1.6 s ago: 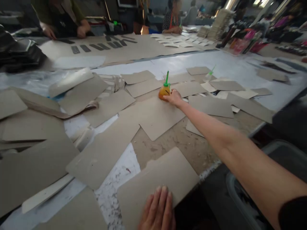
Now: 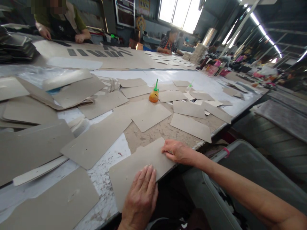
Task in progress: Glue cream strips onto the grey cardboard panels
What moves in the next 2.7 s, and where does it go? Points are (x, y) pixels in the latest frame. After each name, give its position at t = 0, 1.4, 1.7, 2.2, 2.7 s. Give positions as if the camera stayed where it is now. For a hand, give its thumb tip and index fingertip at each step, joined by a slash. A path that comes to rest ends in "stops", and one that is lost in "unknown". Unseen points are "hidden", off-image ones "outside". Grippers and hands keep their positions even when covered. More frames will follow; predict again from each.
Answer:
grey cardboard panel: (142, 167) (135, 172) (129, 167) (124, 166) (125, 166)
left hand: (154, 183)/(157, 170) (163, 170)/(160, 156) (146, 161)/(144, 162) (135, 163)/(137, 164) (140, 166)/(137, 162)
right hand: (167, 153)/(163, 156) (169, 157)/(169, 165) (162, 156)/(158, 163) (147, 159)/(142, 158) (147, 161)/(144, 164)

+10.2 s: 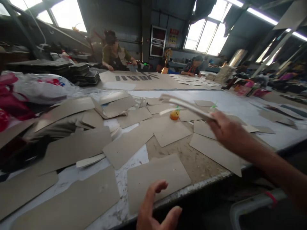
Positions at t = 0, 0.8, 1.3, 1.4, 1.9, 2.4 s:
bundle of cream strips: (189, 108) outside outside outside (144, 224) (148, 198)
narrow cream strip: hidden outside outside outside (148, 171) (146, 166)
left hand: (176, 208)/(162, 179) (113, 228)/(118, 220) (132, 218)/(131, 222) (141, 220)/outside (130, 219)/(136, 197) (127, 204)/(138, 188)
right hand: (209, 123)/(210, 125) outside outside (150, 211)/outside (146, 173)/(150, 179) (145, 167)/(150, 172)

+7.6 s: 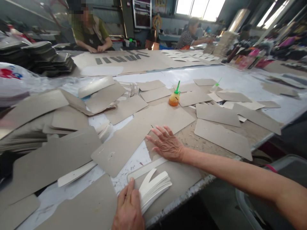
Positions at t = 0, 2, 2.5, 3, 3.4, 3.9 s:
bundle of cream strips: (150, 190) hidden hidden outside outside outside
wide cream strip: (77, 173) (65, 182) (65, 184) hidden (153, 194) (158, 185)
right hand: (152, 148)/(145, 137) (76, 182)/(80, 180) (62, 182)/(72, 180) unknown

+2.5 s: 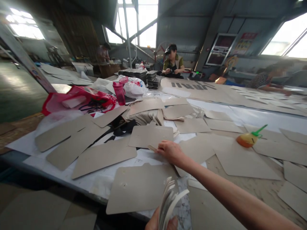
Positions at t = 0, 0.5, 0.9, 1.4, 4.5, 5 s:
wide cream strip: (161, 152) (188, 126) (226, 209) (227, 206) (231, 205) (226, 204)
right hand: (158, 150)/(160, 152) (192, 120)/(187, 128) (211, 199)/(216, 207) (209, 199)/(213, 201) (260, 211)/(260, 211) (260, 211)/(259, 212)

